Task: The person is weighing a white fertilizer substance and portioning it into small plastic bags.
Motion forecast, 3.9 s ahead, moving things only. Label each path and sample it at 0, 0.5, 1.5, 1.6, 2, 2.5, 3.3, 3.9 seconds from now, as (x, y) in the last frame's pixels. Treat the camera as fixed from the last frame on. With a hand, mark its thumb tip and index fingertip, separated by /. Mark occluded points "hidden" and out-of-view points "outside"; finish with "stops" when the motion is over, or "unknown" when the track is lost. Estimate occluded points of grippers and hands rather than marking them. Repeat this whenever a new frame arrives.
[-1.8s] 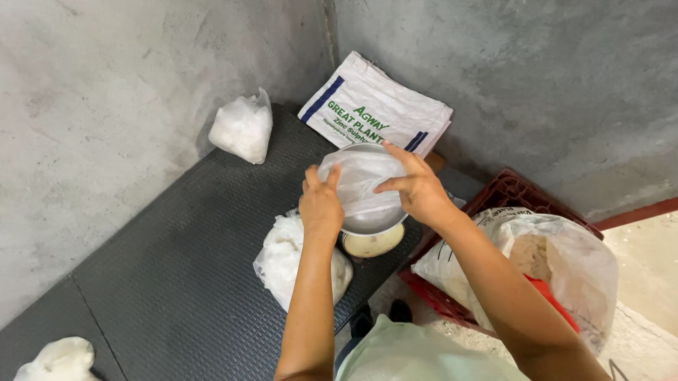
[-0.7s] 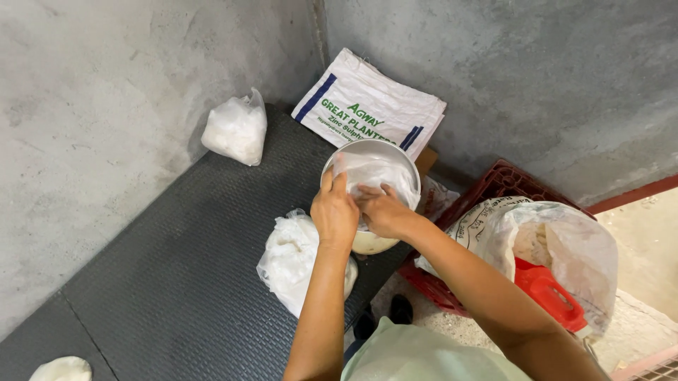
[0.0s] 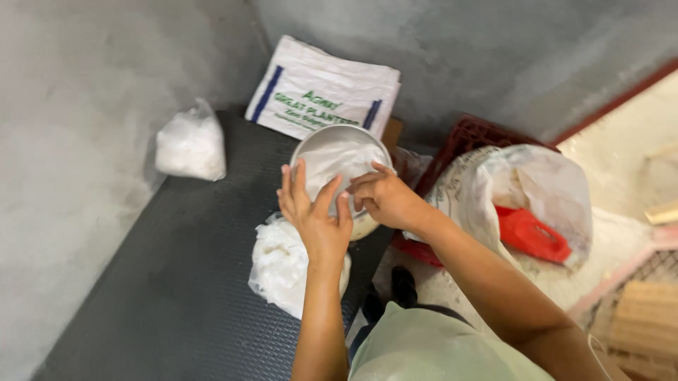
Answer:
translucent plastic bag: (339, 166) (340, 175) (340, 175) (340, 175) (340, 175) (340, 175) (340, 175) (316, 177)
red plastic scoop: (531, 234) (531, 234) (506, 227) (514, 231) (521, 217) (501, 216) (564, 210) (382, 192)
left hand: (345, 193)/(341, 177) (452, 211)/(458, 191) (480, 235)/(459, 202) (481, 234)/(456, 202) (478, 235)/(461, 201) (480, 237)/(464, 204) (478, 222)/(464, 193) (318, 218)/(304, 190)
right hand: (369, 204)/(362, 210) (454, 233)/(445, 225) (514, 240)/(517, 224) (523, 240)/(529, 227) (528, 230)/(529, 227) (505, 228)/(514, 221) (586, 233)/(600, 229) (405, 201)/(410, 184)

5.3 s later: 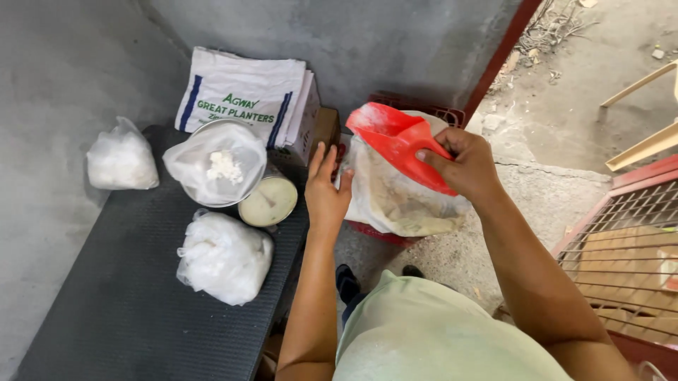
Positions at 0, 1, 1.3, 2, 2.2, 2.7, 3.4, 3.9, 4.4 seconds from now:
red plastic scoop: (400, 143) (402, 170) (401, 170) (415, 171) (417, 162) (313, 171) (226, 157) (379, 151) (420, 207)
left hand: (349, 171)/(333, 148) (369, 183)/(356, 153) (371, 185)/(358, 153) (375, 177)/(357, 147) (365, 168)/(346, 143) (251, 194)/(216, 175) (228, 198)/(201, 181) (316, 190)/(297, 166) (382, 206)/(369, 217)
right hand: (421, 154)/(433, 156) (412, 182)/(417, 171) (410, 180)/(415, 170) (434, 183)/(440, 178) (439, 176)/(446, 168) (335, 176)/(345, 165) (247, 158)/(246, 155) (404, 159)/(416, 149) (431, 209)/(434, 203)

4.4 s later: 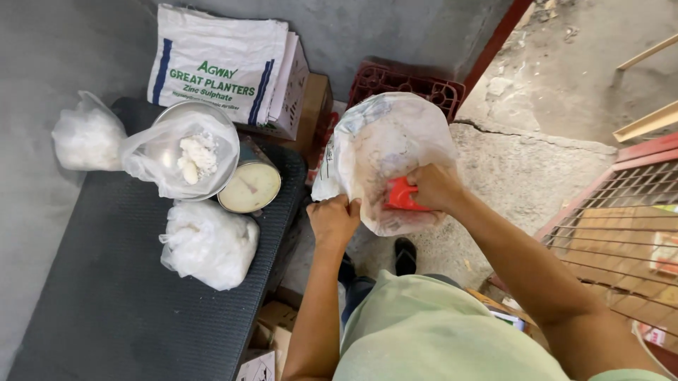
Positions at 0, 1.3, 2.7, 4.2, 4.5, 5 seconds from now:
red plastic scoop: (403, 195) (409, 171) (393, 159) (385, 156) (362, 157) (215, 178)
left hand: (359, 199)/(346, 211) (340, 177)/(334, 193) (341, 179)/(330, 187) (339, 171)/(322, 143) (311, 178)/(292, 154) (210, 213)/(174, 199)
right hand: (413, 197)/(417, 190) (408, 139)/(408, 140) (407, 167)/(413, 162) (402, 168)/(410, 160) (388, 173)/(397, 163) (237, 184)/(237, 170)

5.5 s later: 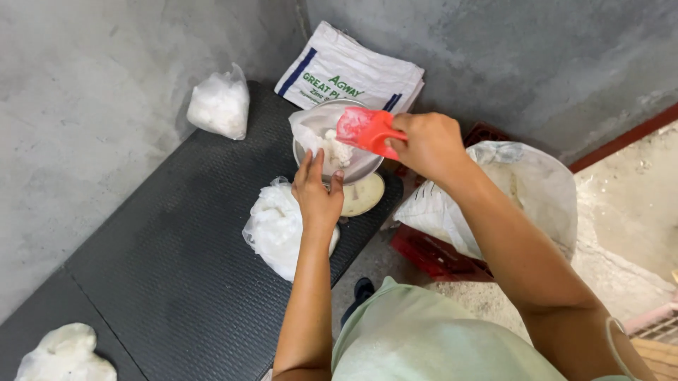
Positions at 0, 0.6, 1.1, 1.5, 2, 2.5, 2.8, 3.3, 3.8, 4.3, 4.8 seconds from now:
translucent plastic bag: (326, 140) (338, 131) stops
red plastic scoop: (371, 131) (542, 181) (524, 227) (511, 220) (507, 218) (491, 203) (497, 205) (559, 184) (426, 155) (366, 126) (369, 120)
left hand: (339, 175)/(320, 151) (471, 204)/(459, 169) (472, 218)/(467, 183) (477, 220)/(474, 184) (474, 220)/(473, 182) (473, 219)/(470, 182) (475, 219)/(473, 181) (471, 197)/(463, 161) (367, 182)/(341, 153) (346, 184)/(327, 158) (344, 185)/(324, 158)
right hand: (390, 143)/(394, 134) (566, 199)/(576, 205) (538, 241)/(543, 236) (523, 234)/(529, 229) (518, 230)/(525, 228) (501, 215)/(509, 212) (508, 218)/(514, 214) (581, 203)/(588, 201) (450, 163)/(458, 151) (376, 134)/(378, 133) (386, 136)/(391, 125)

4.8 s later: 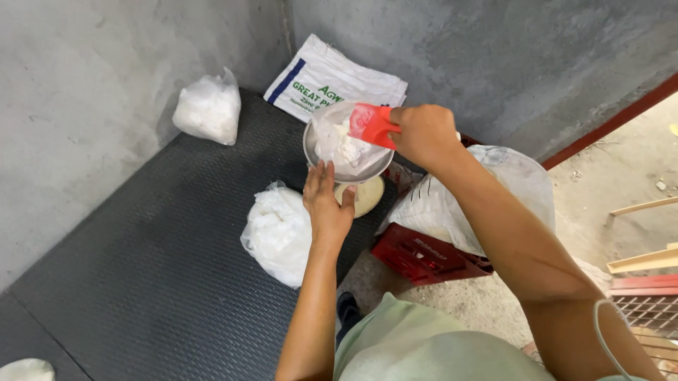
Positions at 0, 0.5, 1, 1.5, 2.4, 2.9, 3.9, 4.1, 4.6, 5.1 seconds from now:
translucent plastic bag: (342, 141) (358, 130) (358, 130) (358, 130) (358, 130) (358, 130) (358, 130) (343, 141) (336, 142) (337, 138)
red plastic scoop: (374, 125) (483, 167) (547, 200) (509, 216) (488, 204) (516, 202) (472, 161) (418, 149) (381, 132) (494, 152)
left hand: (349, 190)/(329, 163) (462, 213)/(455, 185) (485, 213)/(472, 186) (475, 215)/(465, 181) (470, 214)/(462, 180) (481, 214)/(473, 179) (389, 193)/(366, 163) (362, 186)/(340, 156) (346, 180)/(322, 153) (453, 182)/(442, 151)
right hand: (391, 140)/(396, 130) (502, 182)/(509, 185) (565, 210)/(565, 212) (519, 229)/(526, 224) (495, 216)/(506, 213) (530, 215)/(534, 210) (496, 178)/(503, 172) (435, 156)/(445, 146) (396, 146)/(402, 135) (515, 168)/(522, 169)

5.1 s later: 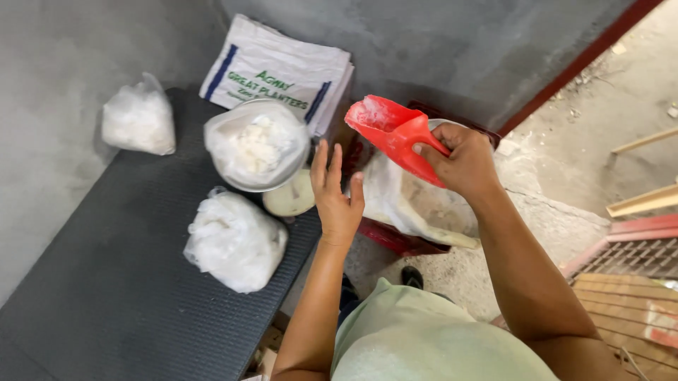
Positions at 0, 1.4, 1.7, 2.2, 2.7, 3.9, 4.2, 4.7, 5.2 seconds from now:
red plastic scoop: (396, 134) (425, 197) (424, 193) (425, 197) (446, 188) (474, 167) (454, 147) (303, 147) (254, 145)
left hand: (358, 173)/(337, 145) (408, 200)/(381, 182) (401, 198)/(385, 185) (399, 197)/(386, 184) (396, 196)/(384, 185) (410, 184)/(391, 159) (395, 173)/(378, 147) (264, 192)/(235, 169) (247, 194)/(228, 173)
right hand: (418, 149)/(427, 148) (436, 209)/(439, 200) (431, 188)/(433, 189) (437, 205)/(441, 199) (454, 197)/(460, 191) (496, 179)/(500, 171) (480, 159)/(488, 149) (325, 153)/(332, 137) (274, 158)/(282, 145)

